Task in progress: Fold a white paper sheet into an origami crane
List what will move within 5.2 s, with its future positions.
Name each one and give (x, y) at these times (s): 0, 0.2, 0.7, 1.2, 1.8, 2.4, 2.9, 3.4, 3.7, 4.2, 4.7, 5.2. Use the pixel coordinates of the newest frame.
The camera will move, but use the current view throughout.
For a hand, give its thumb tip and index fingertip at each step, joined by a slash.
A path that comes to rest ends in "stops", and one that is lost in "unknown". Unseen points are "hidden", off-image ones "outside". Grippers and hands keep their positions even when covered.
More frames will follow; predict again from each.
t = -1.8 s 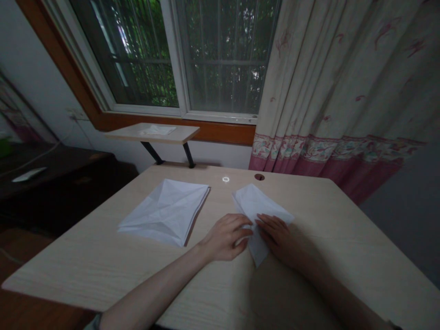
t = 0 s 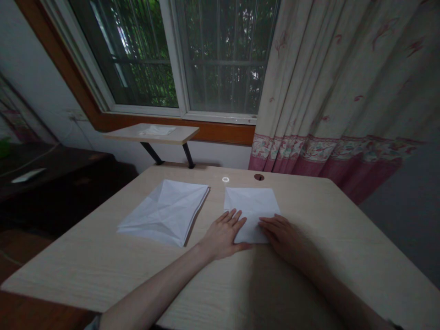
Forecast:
left hand: (251, 248)/(246, 220) (250, 246)/(246, 220) (247, 236)/(248, 229) (238, 221)/(241, 221) (242, 225)/(242, 223) (246, 233)/(249, 226) (247, 238)/(251, 234) (246, 243)/(254, 245) (247, 243)/(252, 239) (249, 247)/(258, 234) (249, 248)/(256, 232) (248, 246)/(254, 230)
right hand: (267, 230)/(258, 225) (266, 231)/(257, 226) (262, 237)/(257, 229) (269, 228)/(263, 221) (274, 216)/(281, 203) (273, 216)/(274, 214) (270, 222)/(270, 213) (268, 226)/(266, 217) (268, 227)/(264, 217) (268, 226)/(265, 226) (270, 224)/(265, 223) (267, 224)/(267, 228)

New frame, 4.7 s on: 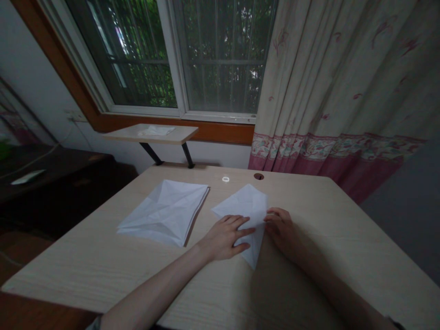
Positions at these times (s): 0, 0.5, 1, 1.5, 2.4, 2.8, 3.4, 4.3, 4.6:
left hand: (249, 247)/(256, 231) (248, 246)/(254, 230) (245, 238)/(255, 230) stops
right hand: (270, 223)/(265, 222) (268, 223)/(267, 227) (267, 224)/(268, 229) (266, 228)/(267, 232) (265, 234)/(263, 238) (264, 238)/(263, 243) (261, 252)/(262, 256) (259, 264)/(264, 268) (265, 241)/(266, 249)

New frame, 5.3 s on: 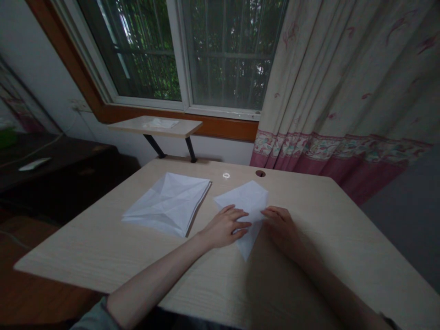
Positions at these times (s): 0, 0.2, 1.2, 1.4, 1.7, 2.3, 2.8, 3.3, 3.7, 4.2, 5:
left hand: (246, 232)/(252, 227) (247, 232)/(252, 228) (247, 237)/(252, 236) (251, 246)/(253, 237) (251, 264)/(253, 237) (247, 231)/(245, 222) (243, 213)/(238, 204) (246, 228)/(257, 223) (246, 231)/(257, 225) (244, 225)/(252, 219) (239, 226)/(249, 219)
right hand: (272, 222)/(263, 213) (269, 221)/(263, 209) (267, 221)/(259, 217) (267, 221)/(262, 219) (271, 218)/(266, 220) (269, 216)/(267, 220) (267, 218)/(264, 217) (266, 220)/(264, 218) (266, 222)/(262, 213) (266, 224)/(258, 216) (262, 230)/(256, 228)

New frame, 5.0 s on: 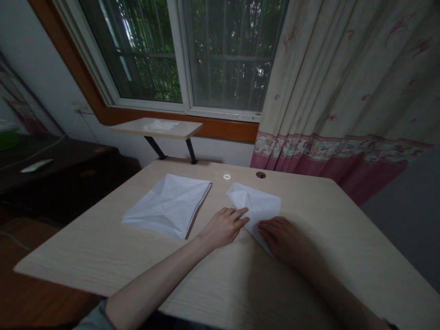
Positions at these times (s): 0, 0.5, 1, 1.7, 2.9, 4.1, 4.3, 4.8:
left hand: (239, 228)/(249, 220) (246, 234)/(251, 224) (246, 230)/(248, 228) (239, 220)/(238, 219) (240, 224)/(236, 222) (249, 250)/(236, 240) (251, 257)/(237, 244) (253, 265)/(238, 248)
right hand: (263, 232)/(257, 230) (265, 230)/(255, 222) (263, 233)/(251, 226) stops

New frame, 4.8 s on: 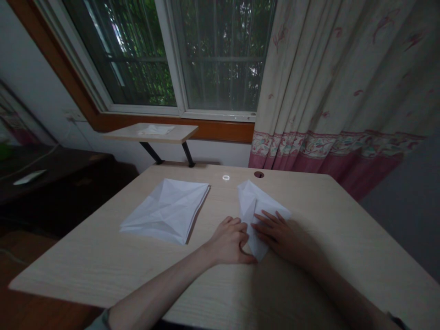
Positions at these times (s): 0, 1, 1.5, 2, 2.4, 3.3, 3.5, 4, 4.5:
small folded white origami paper: (259, 214) (259, 213) (260, 213) (259, 215) (256, 214) (252, 213) (252, 212) (250, 206) (251, 206)
left hand: (255, 266)/(239, 250) (247, 234)/(245, 237) (247, 235)/(245, 237) (250, 238)/(243, 240) (254, 247)/(256, 234) (254, 245)/(256, 236) (253, 241)/(254, 231) (253, 242)/(247, 219) (250, 236)/(248, 220)
right hand: (260, 236)/(251, 228) (260, 236)/(251, 227) (262, 235)/(252, 228) (267, 227)/(259, 219) (268, 228)/(258, 220) (267, 228)/(258, 220) (267, 227)/(259, 219) (267, 225)/(260, 219) (265, 233)/(259, 224)

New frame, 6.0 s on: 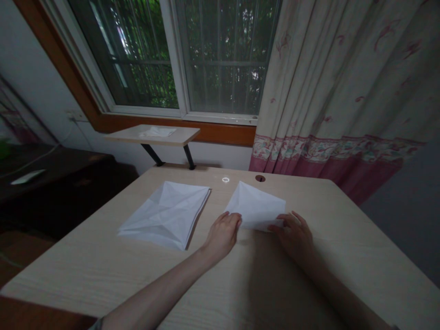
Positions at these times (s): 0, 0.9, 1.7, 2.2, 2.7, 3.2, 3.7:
small folded white origami paper: (254, 207) (253, 209) (251, 210) (249, 211) (246, 213) (243, 214) (242, 213)
left hand: (237, 222)/(242, 223) (246, 231)/(249, 224) (245, 232)/(247, 222) (246, 233)/(248, 221) (248, 236)/(248, 225) (243, 234)/(252, 228) (243, 237)/(252, 228)
right hand: (273, 224)/(273, 221) (274, 221)/(277, 217) (270, 228)/(264, 225) (266, 235)/(256, 228) stops

